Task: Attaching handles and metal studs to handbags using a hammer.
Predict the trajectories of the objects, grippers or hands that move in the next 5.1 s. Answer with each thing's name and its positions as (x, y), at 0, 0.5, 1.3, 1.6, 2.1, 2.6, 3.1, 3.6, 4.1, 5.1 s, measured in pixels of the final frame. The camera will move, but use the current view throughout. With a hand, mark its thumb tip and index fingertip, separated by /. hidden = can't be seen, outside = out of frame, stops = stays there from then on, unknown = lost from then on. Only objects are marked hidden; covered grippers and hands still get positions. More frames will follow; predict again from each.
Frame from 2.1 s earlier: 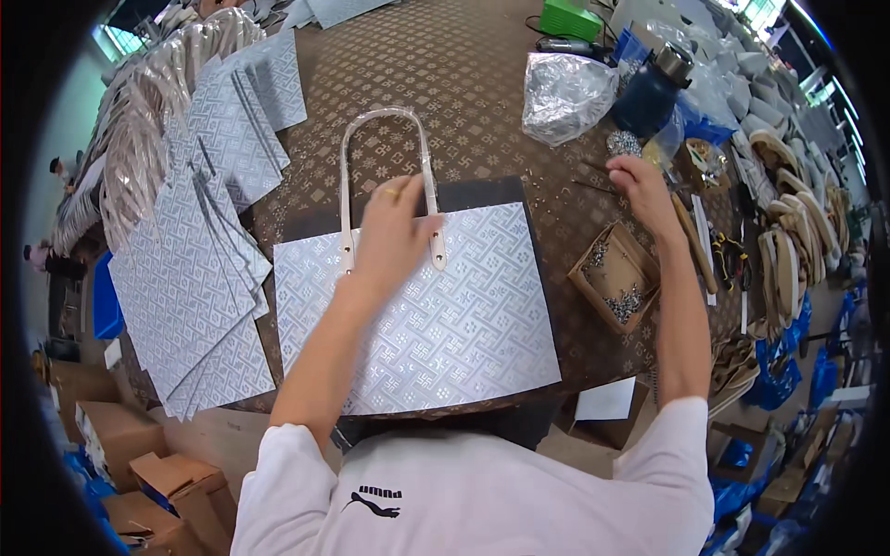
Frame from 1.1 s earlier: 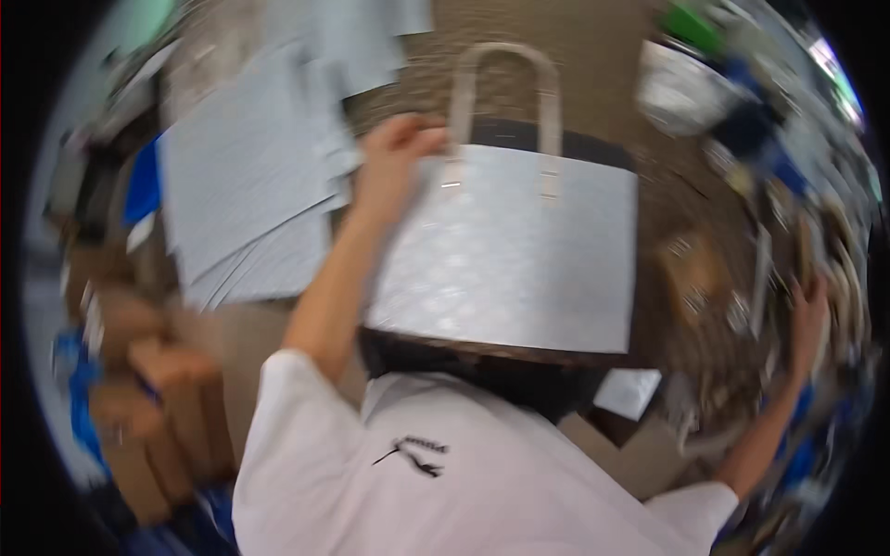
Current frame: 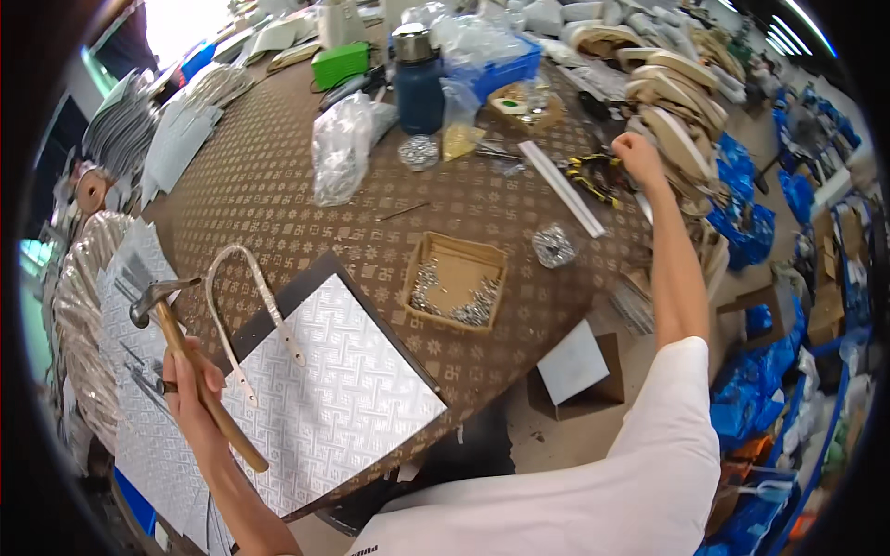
wooden-handled hammer: (188, 361) (222, 248) (182, 329) (187, 302) (220, 356) (214, 411) (231, 416) (231, 339) (447, 157) (508, 156)
hammer with black-wrapped handle: hidden hidden (625, 87) (621, 78) (430, 324) outside outside (565, 383) (657, 317) (656, 220)
small metal punch: (167, 386) (189, 256) (152, 325) (172, 329) (223, 382) (215, 423) (223, 431) (212, 365) (413, 152) (486, 150)
left hand: (186, 349)/(197, 333) (203, 242)/(225, 218) (165, 310)/(171, 286) (189, 295)/(185, 277) (239, 373)/(231, 344) (235, 423)/(220, 391) (248, 433)/(232, 398) (232, 361)/(234, 330) (432, 168)/(430, 168) (499, 160)/(493, 165)
right hand: (614, 143)/(617, 147) (570, 104)/(568, 98) (631, 99)/(637, 93) (609, 62)/(608, 61) (467, 383)/(455, 342) outside outside/(508, 545) (599, 416)/(571, 451) (661, 342)/(646, 356) (669, 245)/(660, 257)

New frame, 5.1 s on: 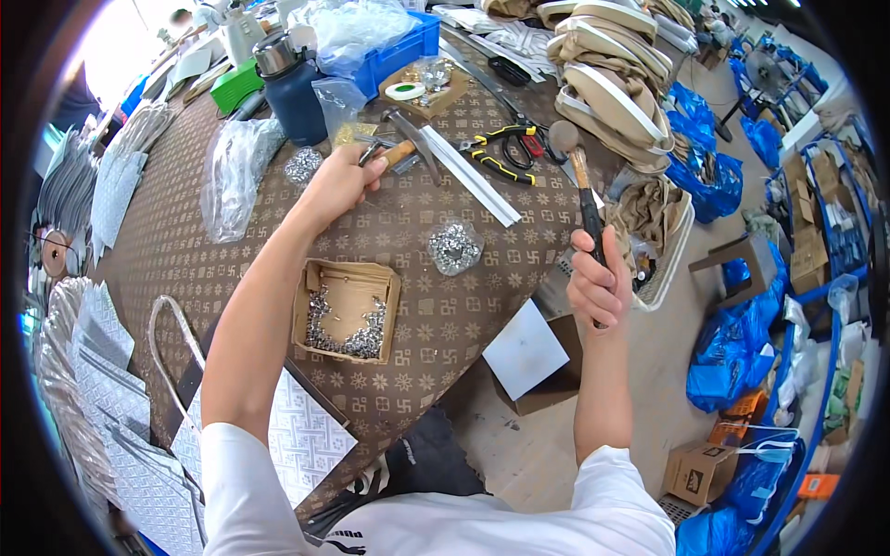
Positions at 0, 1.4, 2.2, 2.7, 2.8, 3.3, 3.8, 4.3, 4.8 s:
wooden-handled hammer: (394, 154) (351, 208) stops
hammer with black-wrapped handle: (587, 202) (369, 366) (228, 418) (227, 413) (230, 410) (223, 411) (220, 417) (178, 414) (174, 416)
small metal punch: (370, 153) (144, 436) (179, 411) (173, 406) (172, 408) (176, 394) (175, 411) (183, 405) (184, 415)
left hand: (384, 161)/(382, 167) (145, 432)/(146, 420) (186, 415)/(182, 409) (190, 409)/(178, 407) (191, 412)/(181, 413) (193, 406)/(187, 403) (185, 417)/(180, 408) (194, 415)/(189, 405) (196, 423)/(189, 410)
right hand: (608, 230)/(595, 250) (397, 419)/(392, 394) (261, 464)/(273, 453) (261, 461)/(271, 453) (262, 459)/(273, 449) (256, 459)/(268, 449) (251, 462)/(265, 452) (212, 460)/(223, 441) (217, 461)/(231, 463)

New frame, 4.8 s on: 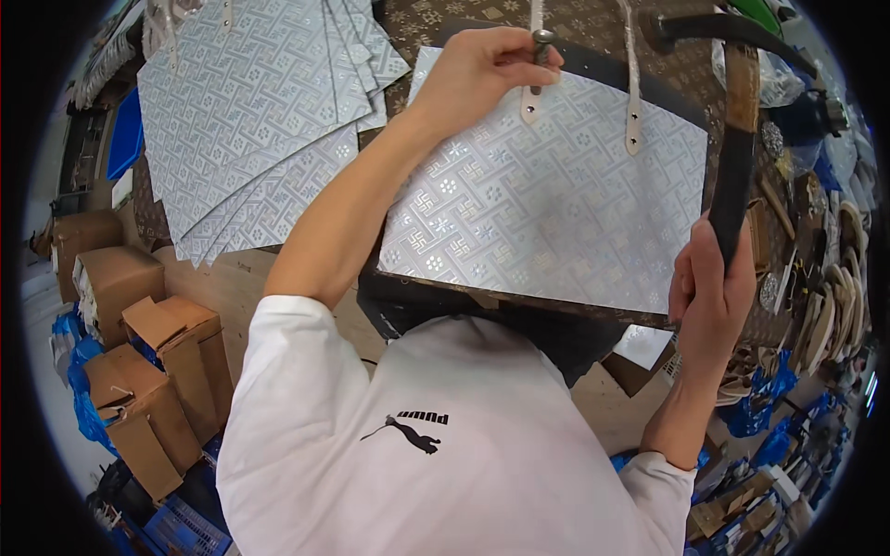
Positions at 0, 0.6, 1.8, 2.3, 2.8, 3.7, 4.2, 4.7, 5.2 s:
hammer with black-wrapped handle: (737, 150) (699, 204) (774, 185) (844, 348) (752, 242) (747, 294) (745, 274) (750, 306) (762, 314)
small metal punch: (540, 57) (550, 79) (650, 94) (653, 114) (565, 40) outside (182, 31) outside (521, 80)
silver patterned bag panel with handle: (552, 185) (552, 185) (552, 185) (552, 185) (557, 185) (591, 37) stops
silver patterned bag panel with handle: (239, 108) (239, 108) (239, 108) (239, 108) (239, 108) (239, 108) (237, 87) (495, 139) (542, 238)
left hand: (550, 84)/(552, 65) (546, 105)/(555, 88) (649, 116)/(651, 104) (644, 130)/(654, 121) (595, 72)/(579, 49) outside (192, 46)/(186, 17) outside (524, 87)/(529, 71)
right hand: (696, 222)/(689, 237) (682, 234)/(676, 237) (746, 239)/(737, 245) (814, 347)/(801, 342) (724, 282)/(714, 286) (721, 297)/(710, 289) (729, 309)/(708, 306) (731, 338)/(707, 336) (741, 345)/(722, 330)

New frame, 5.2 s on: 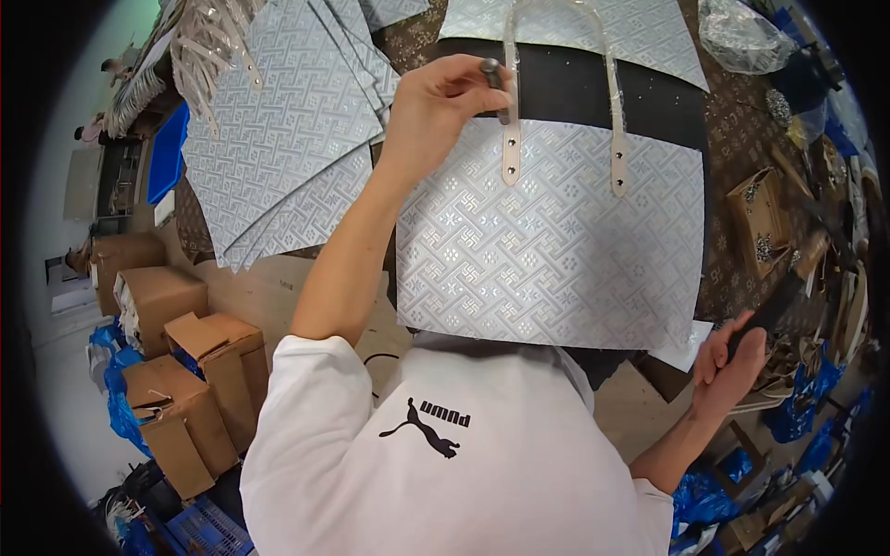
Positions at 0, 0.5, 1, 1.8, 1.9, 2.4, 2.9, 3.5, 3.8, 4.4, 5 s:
hammer with black-wrapped handle: (783, 292) (713, 213) (728, 219) (784, 243) (809, 240) (850, 367) (773, 276) (736, 263) (774, 264) (765, 257) (770, 251)
small metal punch: (495, 86) (516, 113) (510, 125) (556, 130) (602, 125) (637, 130) (632, 156) (633, 156) (474, 108) outside (170, 89)
silver patterned bag panel with handle: (549, 234) (549, 234) (549, 234) (549, 234) (549, 234) (549, 234) (549, 234) (549, 234) (549, 231) (552, 17) (552, 17)
left hand: (498, 92)/(501, 76) (519, 131)/(519, 110) (517, 143)/(518, 122) (560, 151)/(565, 133) (604, 142)/(609, 126) (624, 144)/(634, 131) (620, 164)/(636, 153) (620, 166)/(632, 146) (489, 136)/(478, 85) outside (196, 77)/(190, 93)
right hand: (763, 330)/(742, 315) (684, 286)/(679, 295) (671, 288)/(666, 296) (719, 299)/(709, 303) (751, 304)/(736, 306) (792, 330)/(774, 339) (732, 336)/(721, 336) (709, 317)/(702, 326) (740, 298)/(725, 311) (739, 282)/(722, 304) (734, 292)/(720, 295)

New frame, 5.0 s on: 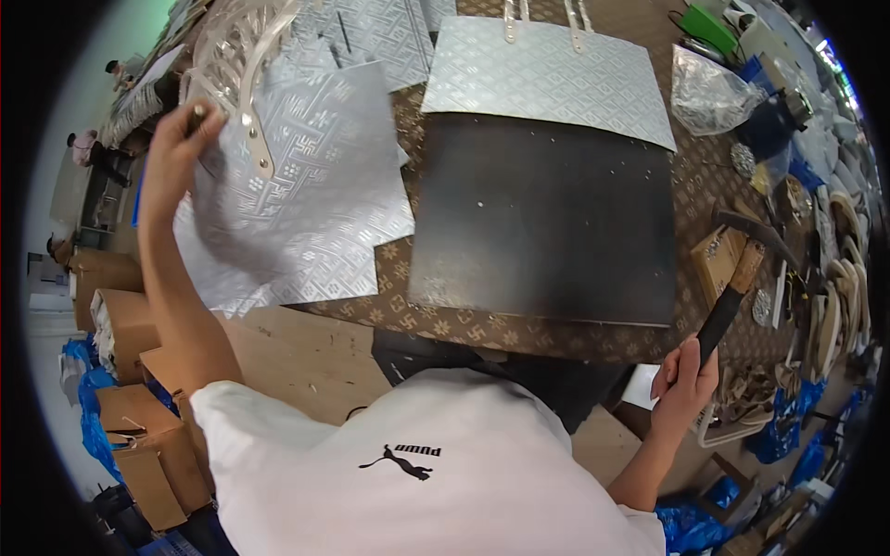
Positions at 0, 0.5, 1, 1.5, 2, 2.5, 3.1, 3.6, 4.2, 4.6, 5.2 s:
hammer with black-wrapped handle: (729, 300) (760, 338) (694, 292) (661, 227) (660, 271) (584, 195) (778, 377) (753, 260) (801, 354) (755, 268) (803, 419)
small metal punch: (196, 121) (545, 167) (414, 147) (447, 192) (491, 163) (497, 166) (505, 190) (599, 162) (605, 165) (604, 175) (604, 191)
silver patterned bag panel with handle: (299, 188) (543, 280) (495, 262) (521, 272) (532, 274) stops
left hand: (223, 115)/(213, 129) (554, 174)/(537, 177) (428, 149)/(428, 138) (448, 197)/(450, 192) (494, 171)/(501, 156) (501, 182)/(504, 167) (505, 209)/(507, 190) (606, 172)/(608, 161) (601, 178)/(607, 166) (602, 184)/(613, 173) (593, 201)/(605, 190)
right hand: (696, 339)/(684, 342) (727, 367)/(709, 377) (670, 324)/(657, 332) (640, 272)/(632, 256) (634, 324)/(631, 325) (596, 262)/(596, 271) (647, 329)/(645, 329) (717, 313)/(702, 317) (726, 316)/(728, 307) (717, 325)/(704, 329) (823, 458)/(808, 381)

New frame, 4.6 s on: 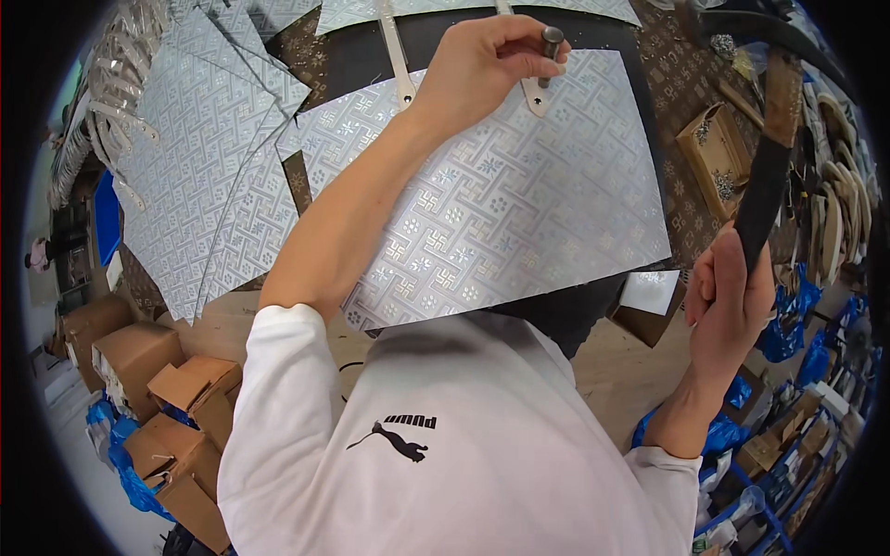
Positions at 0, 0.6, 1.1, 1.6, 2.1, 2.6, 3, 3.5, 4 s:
hammer with black-wrapped handle: (770, 160) (848, 390) (776, 209) (746, 199) (720, 170) (741, 171) (764, 219) (711, 190) (858, 309)
small metal punch: (549, 53) (554, 72) (391, 12) (344, 36) (143, 154) (77, 153) (449, 59) (400, 94) (426, 91)
silver patterned bag panel with handle: (487, 188) (487, 188) (487, 188) (477, 129) outside stops
silver patterned bag panel with handle: (188, 160) (188, 160) (188, 160) (188, 160) (192, 158) (165, 167) (483, 210) stops
left hand: (550, 64)/(561, 48) (542, 86)/(555, 71) (419, 11)/outside (367, 49)/(343, 44) (160, 159)/(128, 145) (95, 141)/(90, 143) (471, 76)/(459, 61) (410, 105)/(414, 84) (427, 114)/(431, 96)

